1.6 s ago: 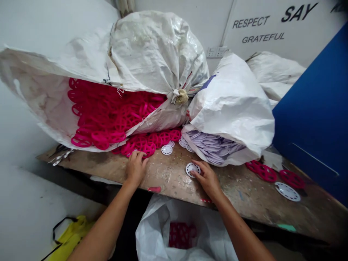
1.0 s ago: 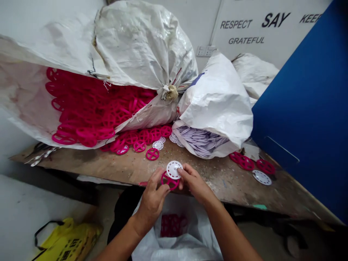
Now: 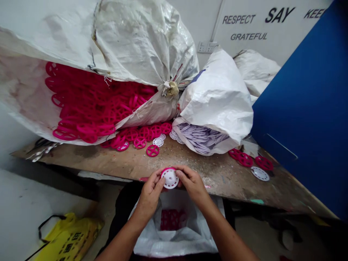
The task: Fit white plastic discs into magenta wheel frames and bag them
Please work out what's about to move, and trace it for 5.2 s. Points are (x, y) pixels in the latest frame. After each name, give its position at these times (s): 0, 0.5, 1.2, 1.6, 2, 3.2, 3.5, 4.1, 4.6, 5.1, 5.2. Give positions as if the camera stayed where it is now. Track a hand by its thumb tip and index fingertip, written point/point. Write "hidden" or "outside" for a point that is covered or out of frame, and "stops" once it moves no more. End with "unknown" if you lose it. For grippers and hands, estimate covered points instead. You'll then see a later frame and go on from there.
white perforated disc: (170, 178) (173, 196) hidden hidden hidden hidden hidden hidden hidden hidden hidden
magenta wheel frame: (170, 176) (171, 195) hidden hidden hidden hidden hidden hidden hidden hidden hidden
white perforated disc: (158, 142) (158, 142) (157, 142) (153, 161) (165, 178) (169, 182) (169, 181) hidden hidden hidden hidden
magenta wheel frame: (152, 151) (152, 151) (147, 153) (150, 162) (164, 176) (169, 180) (169, 180) hidden hidden hidden hidden
handful of white discs: hidden hidden hidden hidden hidden hidden hidden hidden (212, 134) (201, 135) (196, 138)
left hand: (166, 179)/(166, 170) (169, 199)/(170, 186) (146, 158)/(147, 159) (146, 164)/(149, 160) (164, 178)/(166, 171) (168, 183)/(167, 176) (170, 186)/(168, 177) (135, 166)/(133, 157) (116, 145)/(117, 142) (145, 155)/(147, 154) (150, 157)/(153, 156)
right hand: (176, 172)/(171, 169) (174, 180)/(170, 171) (158, 143)/(156, 137) (160, 166)/(154, 166) (169, 172)/(164, 168) (175, 175)/(172, 174) (171, 187)/(171, 176) (195, 129)/(199, 124) (192, 135)/(195, 130) (189, 143)/(186, 140) (185, 147)/(182, 145)

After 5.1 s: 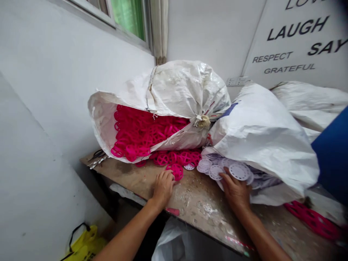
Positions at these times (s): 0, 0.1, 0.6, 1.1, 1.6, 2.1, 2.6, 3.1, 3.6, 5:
white perforated disc: hidden hidden (205, 171) (205, 197) (199, 220) (202, 240) hidden hidden hidden hidden
magenta wheel frame: hidden (165, 177) (169, 178) (193, 200) (198, 214) (202, 238) hidden hidden hidden hidden
white perforated disc: hidden hidden hidden hidden hidden hidden (209, 189) (212, 185) (197, 204) hidden
magenta wheel frame: hidden hidden hidden hidden hidden hidden hidden (173, 186) (192, 210) hidden
handful of white discs: (238, 172) (231, 174) hidden hidden hidden hidden hidden hidden hidden hidden
left hand: (173, 182)/(176, 181) (179, 186)/(182, 185) (177, 181)/(175, 183) (188, 201)/(187, 194) (195, 214)/(197, 207) (202, 250)/(202, 231) (169, 184)/(168, 184) (173, 187)/(173, 181) (192, 209)/(194, 199) (167, 183)/(168, 183)
right hand: (223, 179)/(219, 174) (218, 182)/(213, 178) (209, 179)/(207, 178) (213, 201)/(210, 194) (206, 212)/(199, 206) (209, 238)/(203, 224) (204, 193)/(203, 186) (214, 190)/(211, 188) (207, 207)/(201, 196) (202, 195)/(199, 188)

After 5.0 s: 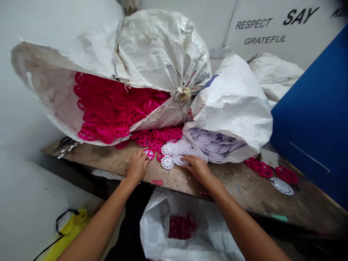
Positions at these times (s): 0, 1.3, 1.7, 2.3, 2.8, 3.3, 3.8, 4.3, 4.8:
white perforated disc: (181, 160) (181, 208) hidden hidden hidden hidden hidden hidden hidden
magenta wheel frame: (148, 154) (181, 205) hidden hidden hidden hidden hidden hidden hidden
white perforated disc: hidden (182, 165) (182, 164) (183, 162) (175, 177) (177, 191) hidden hidden hidden
magenta wheel frame: hidden (162, 158) (158, 156) (157, 158) (174, 177) (177, 189) hidden hidden hidden
magenta wheel frame: hidden hidden hidden hidden (157, 145) (157, 145) (157, 145) (157, 145) (172, 172)
left hand: (150, 160)/(150, 160) (178, 211)/(180, 197) (161, 161)/(163, 162) (152, 160)/(151, 161) (171, 175)/(172, 170) (178, 196)/(177, 186) (154, 155)/(158, 153) (156, 147)/(155, 140) (171, 171)/(167, 165)
right hand: (183, 165)/(180, 160) (182, 197)/(180, 188) (182, 167)/(180, 161) (184, 161)/(183, 155) (180, 172)/(177, 170) (182, 195)/(179, 184) (178, 170)/(178, 163) (182, 166)/(181, 162) (191, 167)/(188, 159)

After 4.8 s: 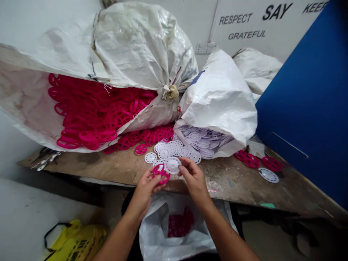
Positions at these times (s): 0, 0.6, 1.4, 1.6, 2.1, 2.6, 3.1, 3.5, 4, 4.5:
white perforated disc: (173, 165) (169, 182) hidden hidden hidden hidden hidden hidden hidden hidden
magenta wheel frame: (160, 174) (168, 181) hidden hidden hidden hidden hidden hidden hidden hidden
white perforated disc: (158, 163) (158, 163) (158, 167) (158, 167) (162, 170) (162, 186) (166, 187) hidden hidden hidden
magenta wheel frame: (141, 149) (141, 149) (141, 149) (140, 150) (148, 196) (161, 185) (166, 186) hidden hidden hidden
left hand: (160, 173)/(157, 166) (167, 184)/(167, 175) (142, 155)/(144, 153) (141, 153)/(142, 153) (143, 195)/(145, 194) (157, 184)/(159, 177) (167, 193)/(164, 181) (147, 192)/(146, 176) (69, 143)/(42, 134) (70, 151)/(46, 139)
right hand: (181, 167)/(178, 159) (175, 177)/(170, 173) (160, 169)/(159, 160) (162, 170)/(159, 161) (164, 169)/(163, 164) (167, 180)/(163, 177) (170, 191)/(168, 178) (191, 164)/(190, 156) (182, 163)/(182, 156) (80, 151)/(73, 144)

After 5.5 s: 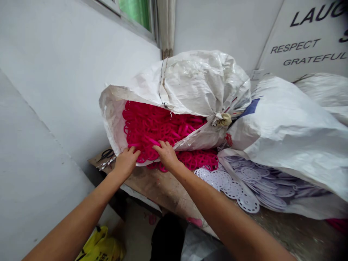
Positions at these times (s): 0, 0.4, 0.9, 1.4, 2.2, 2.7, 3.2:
white perforated disc: hidden hidden hidden hidden (218, 191) (218, 190) (229, 223)
magenta wheel frame: hidden hidden hidden (186, 190) (198, 191) (205, 208) (222, 221)
handful of magenta wheel frames: (158, 146) (160, 142) (187, 163) (195, 172) hidden hidden hidden
magenta wheel frame: (134, 150) (130, 153) (162, 176) hidden hidden hidden hidden
left hand: (135, 157)/(140, 153) (134, 159)/(141, 154) (162, 182)/(165, 171) (164, 207)/(167, 199) (196, 198)/(196, 199) (197, 210)/(197, 206) (217, 217)/(215, 210)
right hand: (158, 151)/(152, 147) (165, 148)/(157, 141) (190, 173)/(185, 164) (216, 203)/(206, 195) (258, 212)/(248, 204) (215, 191)/(215, 181) (234, 220)/(226, 207)

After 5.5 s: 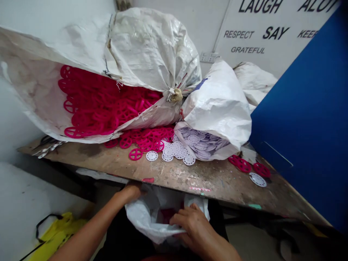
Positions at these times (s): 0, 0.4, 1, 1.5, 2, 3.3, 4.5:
white perforated disc: (152, 156) (152, 156) (154, 155) (169, 172) (171, 179) hidden hidden
magenta wheel frame: (136, 154) (136, 154) (134, 154) (162, 176) (170, 178) hidden hidden
white perforated disc: (189, 159) (189, 159) (189, 159) (189, 159) (189, 159) (189, 159) (170, 179)
magenta wheel frame: hidden hidden hidden (145, 146) (145, 146) (144, 146) (170, 176)
left hand: (148, 189)/(149, 179) (143, 195)/(145, 191) (137, 154)/(135, 148) (159, 169)/(163, 167) (168, 176)/(169, 170) (146, 155)/(149, 153) (171, 181)/(169, 174)
right hand: (175, 234)/(171, 226) (175, 204)/(170, 202) (154, 156)/(153, 150) (173, 173)/(170, 165) (177, 172)/(173, 168) (197, 162)/(190, 157) (174, 179)/(171, 171)

